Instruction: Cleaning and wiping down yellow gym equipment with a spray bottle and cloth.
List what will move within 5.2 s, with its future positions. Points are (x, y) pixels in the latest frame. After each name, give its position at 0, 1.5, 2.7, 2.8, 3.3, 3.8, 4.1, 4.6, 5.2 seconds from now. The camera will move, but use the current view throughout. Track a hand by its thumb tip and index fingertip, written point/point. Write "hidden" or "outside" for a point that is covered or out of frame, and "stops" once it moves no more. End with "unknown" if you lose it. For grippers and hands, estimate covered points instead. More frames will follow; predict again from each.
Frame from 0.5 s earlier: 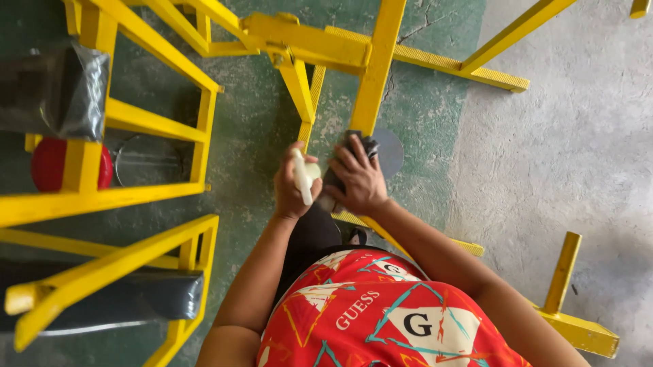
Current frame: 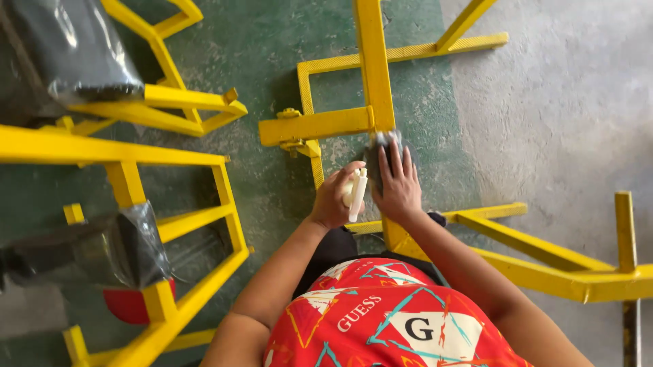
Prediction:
white spray bottle: (355, 193) (362, 187) (355, 199) (355, 194) (364, 194) (368, 191) (370, 196) (434, 240) (488, 253)
dark gray cleaning cloth: (386, 158) (389, 161) (381, 156) (382, 156) (390, 152) (396, 194) (398, 210) (449, 256) (483, 266)
left hand: (361, 202)/(361, 163) (372, 192)/(362, 158) (364, 199)/(347, 169) (365, 196)/(351, 165) (372, 201)/(371, 165) (377, 201)/(380, 163) (379, 202)/(386, 164) (437, 251)/(465, 219) (490, 265)/(521, 233)
right hand: (374, 184)/(383, 148) (385, 172)/(396, 149) (375, 184)/(367, 151) (374, 185)/(371, 152) (380, 170)/(408, 138) (386, 208)/(401, 185) (383, 222)/(387, 199) (426, 246)/(463, 275) (464, 256)/(493, 275)

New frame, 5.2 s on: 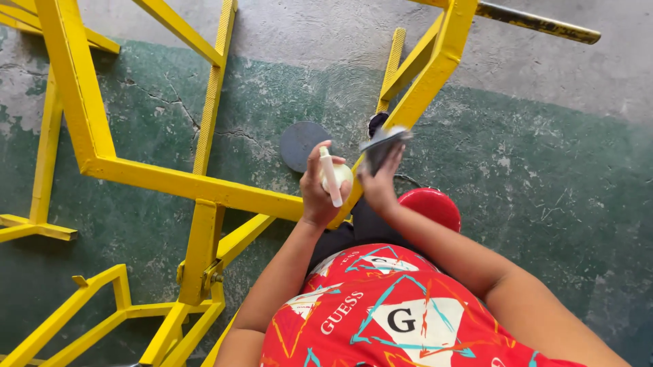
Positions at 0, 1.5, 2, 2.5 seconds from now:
white spray bottle: (335, 177) (388, 100) (363, 120) (266, 208)
dark gray cleaning cloth: (384, 149) (414, 105) (400, 111) (319, 194)
left hand: (349, 178)/(325, 142) (399, 103)/(384, 63) (376, 122)/(354, 84) (276, 200)/(238, 183)
right hand: (367, 164)/(397, 142) (395, 138)/(396, 107) (382, 139)/(405, 100) (331, 227)/(302, 215)

